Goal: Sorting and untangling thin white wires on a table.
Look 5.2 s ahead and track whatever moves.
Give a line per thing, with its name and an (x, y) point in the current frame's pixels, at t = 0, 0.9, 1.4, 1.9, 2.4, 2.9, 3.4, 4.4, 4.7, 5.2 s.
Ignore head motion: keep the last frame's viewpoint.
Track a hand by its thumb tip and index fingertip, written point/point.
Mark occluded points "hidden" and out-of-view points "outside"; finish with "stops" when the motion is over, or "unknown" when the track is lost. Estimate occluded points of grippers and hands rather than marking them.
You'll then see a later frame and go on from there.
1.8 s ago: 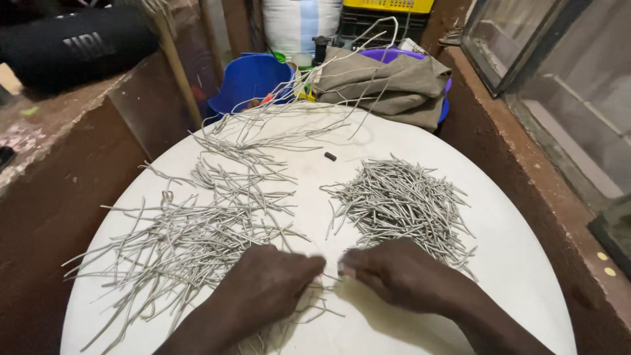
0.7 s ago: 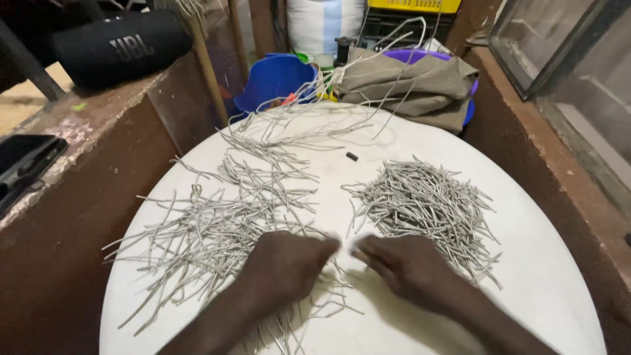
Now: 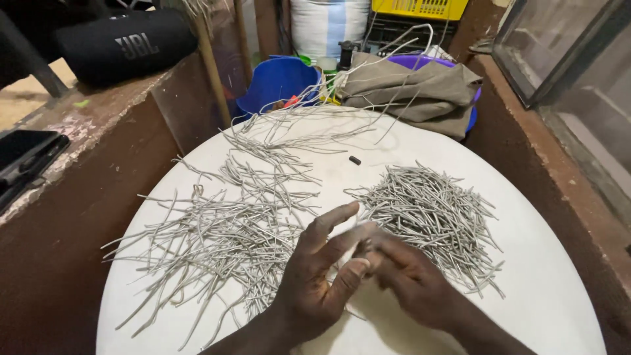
thin white wire: hidden hidden (324, 175) (342, 218) (345, 231) (333, 221) (339, 227) (354, 249) (341, 231) (336, 229)
left hand: (362, 263)/(370, 225) (365, 296)/(365, 290) (352, 250)/(351, 248) (307, 220)/(312, 225) (332, 239)/(327, 247) (325, 230)/(328, 228) (328, 236)/(331, 234) (321, 262)/(339, 250) (336, 238)/(343, 243) (326, 237)/(341, 234)
right hand: (369, 260)/(359, 271) (337, 204)/(338, 199) (338, 183)/(345, 195) (377, 227)/(367, 219) (361, 228)/(357, 227) (346, 230)/(336, 238) (355, 238)/(343, 235) (372, 260)/(364, 257) (345, 246)/(327, 250) (347, 243)/(329, 246)

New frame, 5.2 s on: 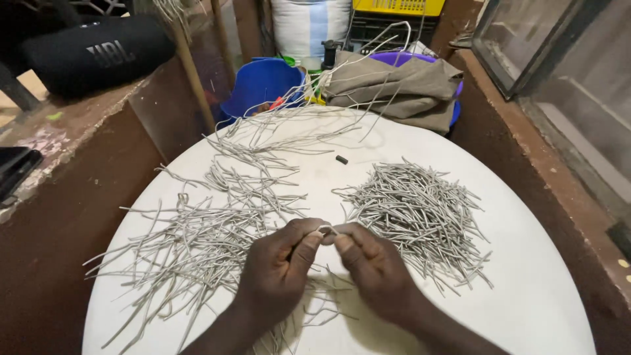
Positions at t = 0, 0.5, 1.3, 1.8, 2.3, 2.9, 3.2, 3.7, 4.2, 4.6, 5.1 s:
thin white wire: (327, 228) (343, 229) hidden hidden hidden hidden hidden hidden hidden hidden hidden
thin white wire: hidden hidden hidden (279, 171) (311, 193) (333, 235) (336, 243) (334, 240) (339, 237) (340, 236) (346, 256)
left hand: (317, 237)/(332, 232) (344, 269)/(335, 205) (344, 276)/(352, 258) (341, 282)/(340, 281) (339, 265)/(324, 278) (317, 244)/(308, 254) (318, 246)/(315, 249) (307, 236)/(315, 243) (323, 242)/(320, 249) (312, 255)/(328, 242) (333, 263)/(326, 269)
right hand: (339, 241)/(321, 245) (358, 223)/(342, 231) (414, 182)/(408, 175) (281, 177)/(280, 166) (328, 203)/(315, 193) (350, 231)/(351, 235) (349, 246)/(361, 253) (346, 248)/(344, 242) (354, 240)/(355, 252) (351, 237)/(356, 243) (351, 242)/(376, 268)

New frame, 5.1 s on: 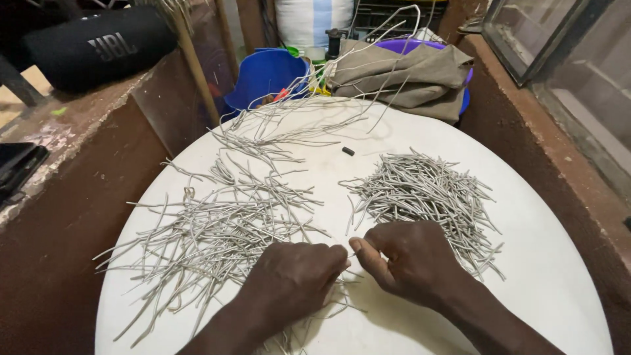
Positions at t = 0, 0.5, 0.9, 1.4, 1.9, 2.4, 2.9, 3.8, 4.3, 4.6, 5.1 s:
thin white wire: (352, 255) (355, 259) (344, 248) (348, 259) (349, 257) (348, 254) (332, 235) (333, 237) (339, 259) (357, 250) (344, 247)
left hand: (339, 263)/(332, 269) (345, 269)/(334, 274) (324, 260)/(316, 266) (332, 273)/(324, 270) (344, 260)/(326, 276) (339, 256)/(327, 267) (319, 235)/(331, 250) (325, 236)/(338, 225) (329, 254)/(345, 236) (338, 266)/(353, 244) (323, 263)/(337, 238)
right hand: (357, 242)/(383, 267) (361, 245)/(390, 268) (361, 255)/(367, 258) (358, 257)/(387, 271) (359, 252)/(388, 266) (357, 255)/(378, 263) (340, 244)/(336, 268) (335, 241)/(341, 267) (331, 255)/(341, 276) (370, 247)/(388, 263) (355, 249)/(388, 266)

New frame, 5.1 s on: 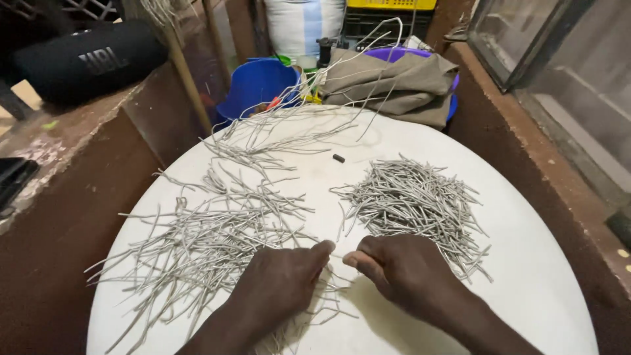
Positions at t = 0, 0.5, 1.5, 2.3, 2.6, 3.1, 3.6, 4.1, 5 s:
thin white wire: (337, 256) (354, 269) (332, 253) (351, 242) hidden hidden hidden hidden hidden
thin white wire: hidden hidden hidden hidden hidden (264, 197) (282, 205) (326, 217) (309, 230)
left hand: (317, 273)/(330, 247) (325, 291)/(357, 264) (317, 251)/(329, 240) (332, 251)/(337, 219) (238, 194)/(243, 175) (257, 201)/(258, 192) (266, 214)/(264, 220) (297, 231)/(301, 215) (294, 214)/(306, 211)
right hand: (348, 258)/(380, 275) (363, 270)/(372, 286) (345, 258)/(351, 272) (365, 240)/(355, 245) (419, 184)/(423, 188) (395, 202)/(399, 189) (343, 240)/(343, 220) (359, 230)/(357, 221) (323, 264)/(310, 284)

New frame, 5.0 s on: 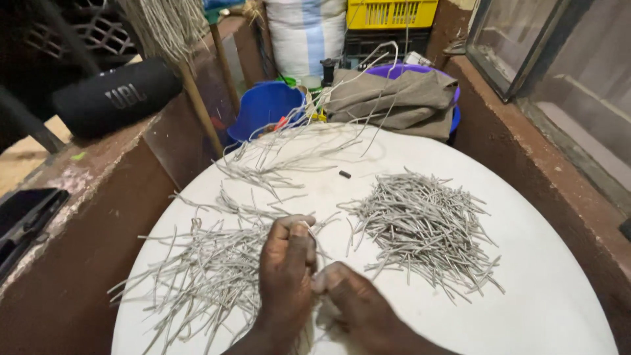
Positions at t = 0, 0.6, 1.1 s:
thin white wire: (317, 242) (346, 240) (360, 256)
left hand: (301, 227)/(313, 223) (318, 235)/(329, 231) (328, 260)/(337, 263)
right hand: (331, 274)/(319, 294) (373, 253)/(376, 274) (387, 255)/(400, 269)

